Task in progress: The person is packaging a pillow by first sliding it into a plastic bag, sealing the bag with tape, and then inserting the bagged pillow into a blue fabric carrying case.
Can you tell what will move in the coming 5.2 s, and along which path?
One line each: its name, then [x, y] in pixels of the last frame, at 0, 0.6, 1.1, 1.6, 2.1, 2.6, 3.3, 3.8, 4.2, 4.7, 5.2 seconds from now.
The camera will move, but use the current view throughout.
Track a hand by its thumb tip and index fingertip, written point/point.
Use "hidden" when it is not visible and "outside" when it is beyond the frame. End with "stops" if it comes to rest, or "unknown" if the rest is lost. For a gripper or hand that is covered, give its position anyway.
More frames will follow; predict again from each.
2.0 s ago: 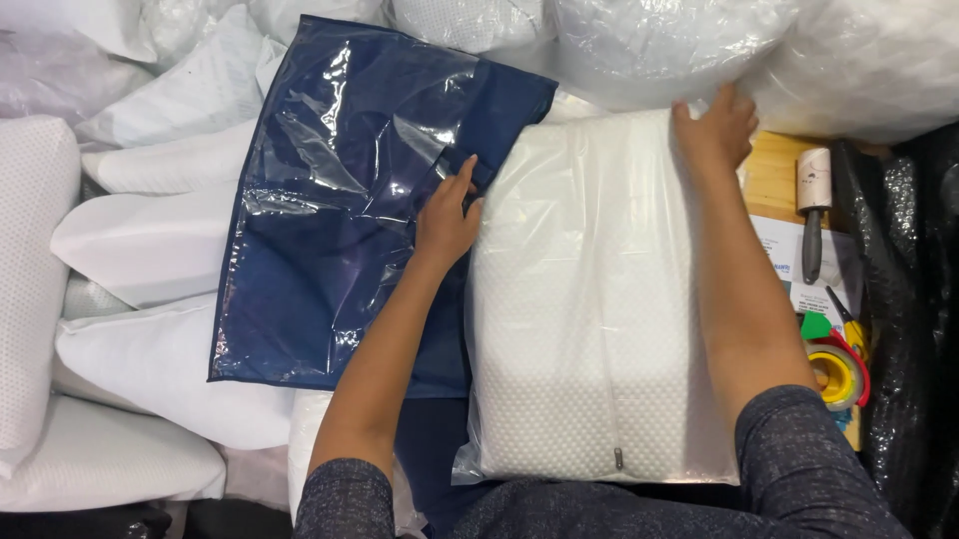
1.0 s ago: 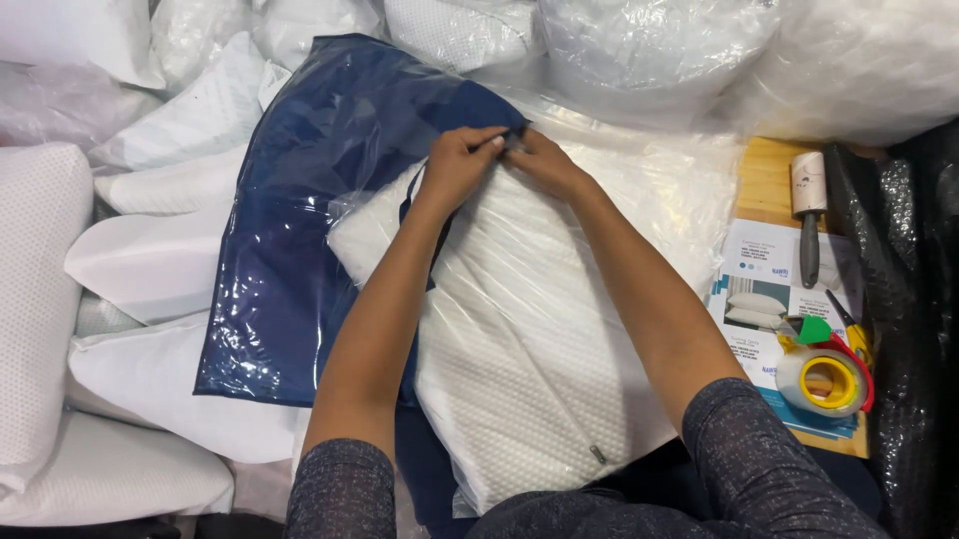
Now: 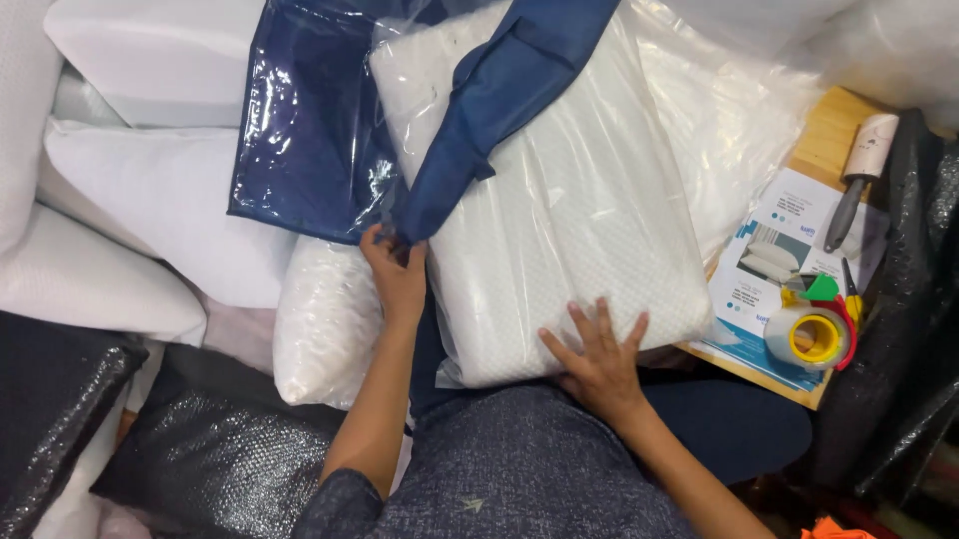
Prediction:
white pillow in clear plastic bag: [539, 192] [520, 166] [510, 161] [510, 184] [519, 194] [516, 154] [529, 155] [534, 147] [531, 131] stops
blue carrying case with clear window: [397, 90] [395, 76] [390, 73] [418, 92] [427, 87] [395, 106] [393, 110] [376, 109] [374, 92] [388, 82] [391, 76]
left hand: [421, 244]/[375, 225] [389, 249]/[376, 241] [377, 244]/[371, 232] [348, 233]/[360, 237] [307, 177]/[299, 184] [299, 265]/[269, 278] [369, 221]/[372, 223] [389, 227]/[375, 244] [351, 218]/[346, 220] [400, 194]/[355, 172] [380, 167]/[335, 146]
right hand: [549, 366]/[543, 332] [499, 322]/[480, 295] [504, 309]/[519, 272] [524, 376]/[563, 279] [512, 373]/[494, 320] [507, 319]/[499, 266] [428, 277]/[411, 244] [440, 234]/[426, 200] [429, 228]/[414, 196] [449, 230]/[429, 214] [453, 224]/[434, 212]

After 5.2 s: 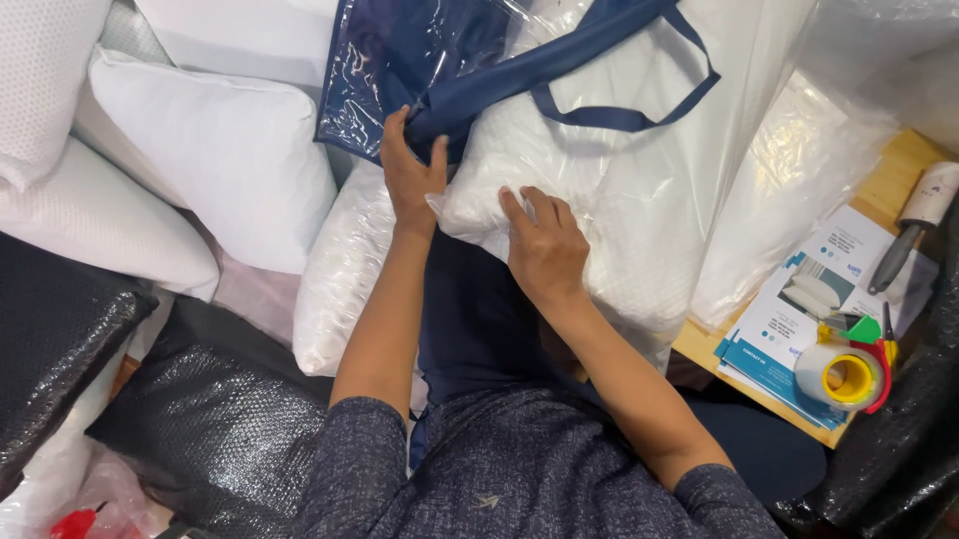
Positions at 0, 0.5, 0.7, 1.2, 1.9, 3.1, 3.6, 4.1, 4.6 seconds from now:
white pillow in clear plastic bag: [629, 120] [622, 131] [621, 138] [631, 118] [619, 128] [585, 118] [593, 110] [565, 109] [577, 105]
blue carrying case with clear window: [472, 45] [464, 58] [465, 66] [476, 62] [502, 69] [503, 61] [494, 61] [530, 58] [537, 74]
left hand: [443, 140]/[402, 111] [423, 196]/[408, 183] [431, 205]/[421, 192] [473, 216]/[472, 215] [483, 248]/[476, 244] [697, 26]/outside outside [739, 23]/[751, 5] [473, 244]/[424, 241]
right hand: [521, 210]/[504, 194] [508, 218]/[497, 195] [476, 251]/[484, 194] [510, 172]/[502, 163] [655, 247]/[690, 237] [793, 42]/[821, 44] [778, 27]/[798, 24] [759, 84]/[785, 63] [600, 281]/[617, 260]

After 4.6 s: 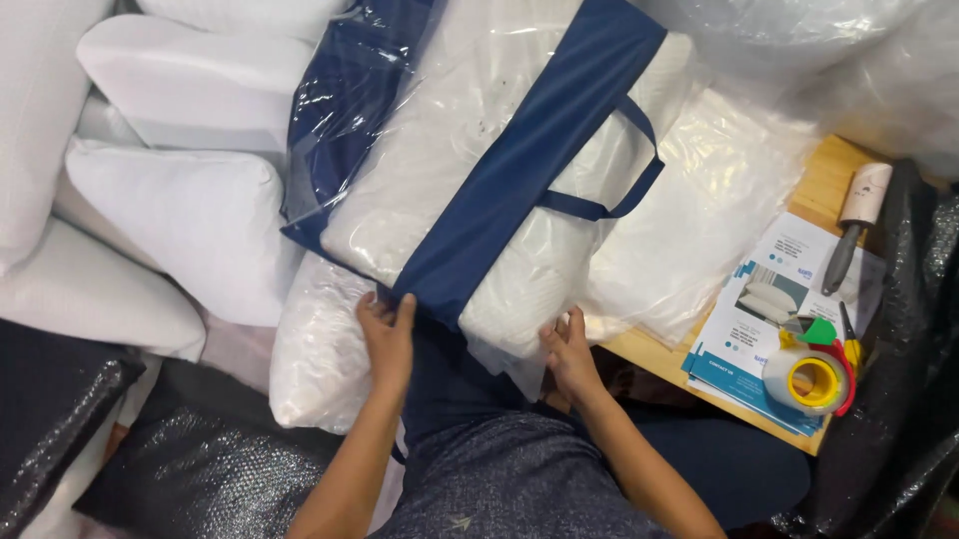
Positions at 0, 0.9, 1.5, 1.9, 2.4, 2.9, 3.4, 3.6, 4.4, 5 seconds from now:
white pillow in clear plastic bag: [502, 157] [473, 150] [466, 161] [476, 142] [459, 148] [468, 161] [449, 155] [444, 159] [449, 168] [462, 159]
blue carrying case with clear window: [457, 135] [437, 144] [440, 126] [454, 119] [471, 141] [467, 169] [448, 172] [444, 169] [456, 175] [467, 167]
left hand: [413, 295]/[370, 295] [454, 342]/[453, 349] [618, 104]/[617, 60] [637, 81]/[633, 86] [589, 169]/[600, 153] [401, 304]/[384, 306] [403, 320]/[417, 315] [393, 314]/[405, 331] [415, 365]/[413, 348] [424, 338]/[383, 318]
right hand: [542, 318]/[563, 295] [494, 298]/[506, 283] [648, 128]/[674, 113] [610, 132]/[647, 101] [612, 206]/[628, 189] [486, 324]/[490, 290] [436, 301]/[445, 275] [426, 300]/[433, 278] [451, 319]/[445, 303] [598, 260]/[608, 257]

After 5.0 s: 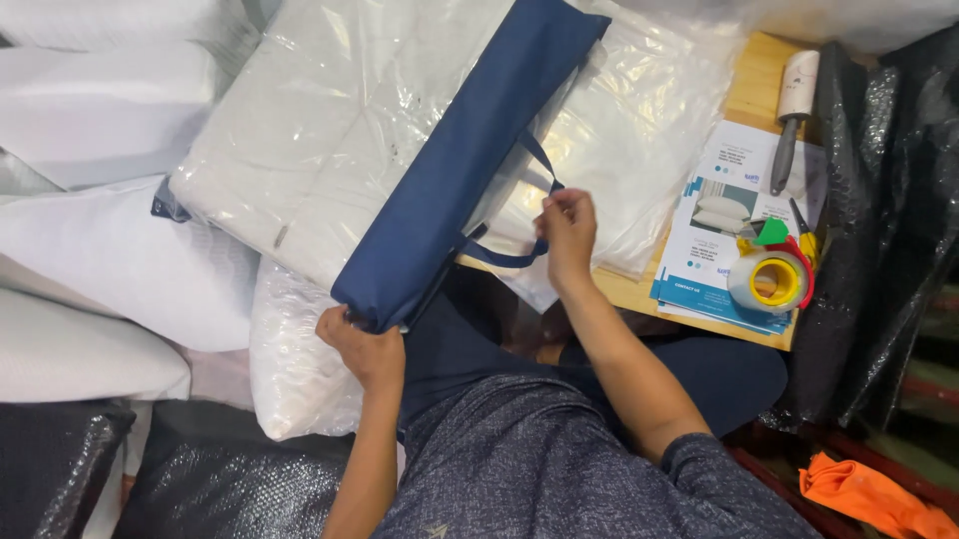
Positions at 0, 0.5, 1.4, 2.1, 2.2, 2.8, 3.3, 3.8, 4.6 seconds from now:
white pillow in clear plastic bag: [382, 127] [381, 104] [453, 111] [460, 144] [462, 145] [464, 160] stops
blue carrying case with clear window: [390, 135] [386, 113] [463, 126] [467, 157] [468, 157] [470, 169] [476, 174] stops
left hand: [389, 318]/[342, 307] [387, 307]/[307, 296] [312, 279]/[263, 230] [354, 335]/[316, 306] [355, 340]/[317, 308] [345, 345]/[328, 338] [331, 355]/[329, 341] [335, 358]/[334, 345] [324, 341]/[307, 345]
right hand: [545, 202]/[554, 197] [596, 51]/outside [694, 87]/[699, 91] [677, 147]/[692, 155] [680, 152]/[697, 155] [608, 214]/[617, 206] [506, 262]/[498, 260] [336, 366]/[342, 357] [397, 321]/[405, 330]

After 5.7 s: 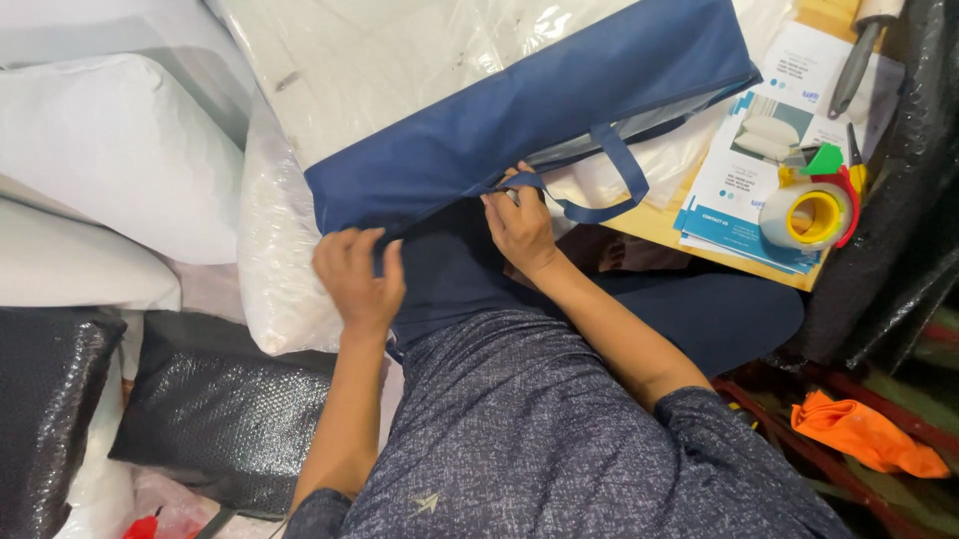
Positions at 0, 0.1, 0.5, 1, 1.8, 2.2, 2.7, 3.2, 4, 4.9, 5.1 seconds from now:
white pillow in clear plastic bag: [479, 52] [479, 52] [490, 48] [476, 45] [478, 51] [483, 55] [482, 48] [490, 63] [486, 33] [556, 48] [558, 47]
blue carrying case with clear window: [487, 67] [486, 66] [496, 61] [480, 58] [481, 62] [486, 66] [487, 62] [494, 72] [489, 44] [553, 59] [555, 55]
left hand: [394, 236]/[378, 226] [436, 222]/[423, 208] [422, 205]/[427, 205] [424, 208]/[428, 206] [417, 208]/[420, 208] [419, 211]/[422, 208] [414, 212]/[417, 209] [412, 214]/[418, 212] [327, 95]/[300, 97] [368, 37]/[335, 24] [371, 36]/[342, 24]
right hand: [482, 188]/[491, 193] [484, 188]/[493, 196] [544, 176]/[547, 188] [640, 135]/[637, 147] [710, 130]/[702, 139] [730, 127]/[721, 139] [761, 122]/[753, 137] [784, 118]/[779, 130] [722, 69]/[741, 72] [760, 170]/[778, 165] [723, 155]/[770, 131]

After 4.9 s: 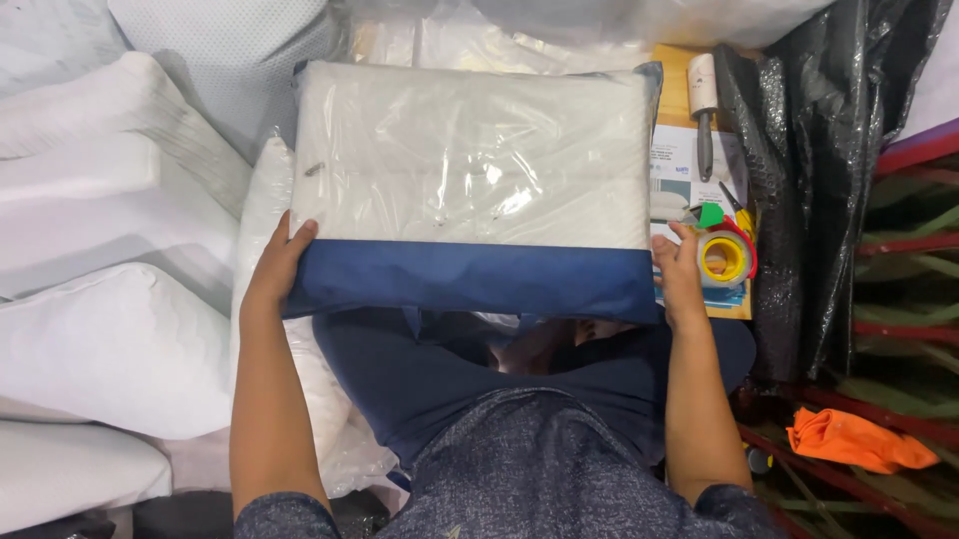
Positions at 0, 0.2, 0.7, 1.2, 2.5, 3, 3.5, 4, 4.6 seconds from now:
white pillow in clear plastic bag: [472, 183] [473, 182] [481, 174] [485, 177] [441, 170] [448, 169] [452, 169] [460, 162] [456, 172]
blue carrying case with clear window: [472, 190] [472, 188] [480, 181] [484, 183] [442, 177] [449, 177] [454, 177] [461, 171] [457, 183]
left hand: [324, 212]/[298, 206] [326, 210]/[303, 205] [329, 199]/[303, 198] [312, 213]/[304, 200] [619, 277]/[613, 270] [658, 256]/[647, 254] [654, 252]/[653, 256] [640, 259]/[637, 261] [524, 294]/[519, 301]
right hand: [655, 234]/[671, 225] [620, 230]/[651, 204] [631, 219]/[659, 203] [637, 215]/[663, 184] [652, 256]/[663, 254] [651, 254]/[656, 251] [669, 251]/[670, 241] [653, 250]/[653, 241] [657, 235]/[659, 230]

